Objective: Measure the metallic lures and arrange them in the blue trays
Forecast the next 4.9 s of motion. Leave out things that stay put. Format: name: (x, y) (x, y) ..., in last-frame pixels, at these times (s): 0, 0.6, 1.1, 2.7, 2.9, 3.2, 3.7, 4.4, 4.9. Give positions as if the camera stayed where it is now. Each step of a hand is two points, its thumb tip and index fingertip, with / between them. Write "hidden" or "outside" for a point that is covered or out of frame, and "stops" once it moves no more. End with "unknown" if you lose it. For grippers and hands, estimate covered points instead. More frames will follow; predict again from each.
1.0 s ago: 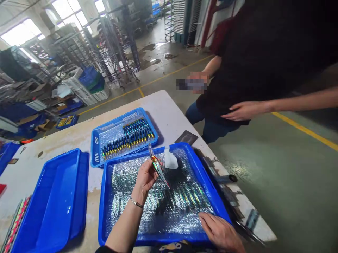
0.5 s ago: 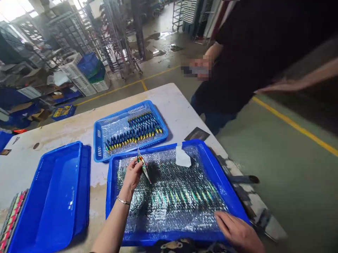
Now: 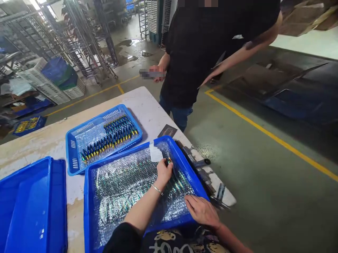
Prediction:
metallic fishing lure: (168, 161) (173, 157) (174, 160) (166, 150) (165, 150) (163, 149) (161, 147) stops
left hand: (171, 164)/(168, 160) (175, 159)/(168, 153) (117, 179)/(108, 176) (168, 153)/(165, 152) (167, 153)/(164, 152) (165, 150)/(162, 151) (164, 149)/(161, 148) (163, 146)/(163, 150) (163, 147)/(159, 143)
right hand: (187, 200)/(186, 202) (190, 208)/(186, 208) unknown

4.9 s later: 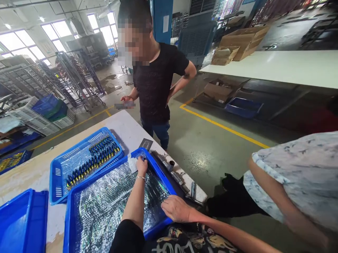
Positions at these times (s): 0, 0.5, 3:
metallic fishing lure: (143, 159) (144, 159) (153, 169)
left hand: (145, 160)/(142, 157) (144, 161)/(144, 158) outside/(95, 249)
right hand: (166, 209)/(167, 211) (165, 209)/(167, 211) (173, 211)/(167, 203)

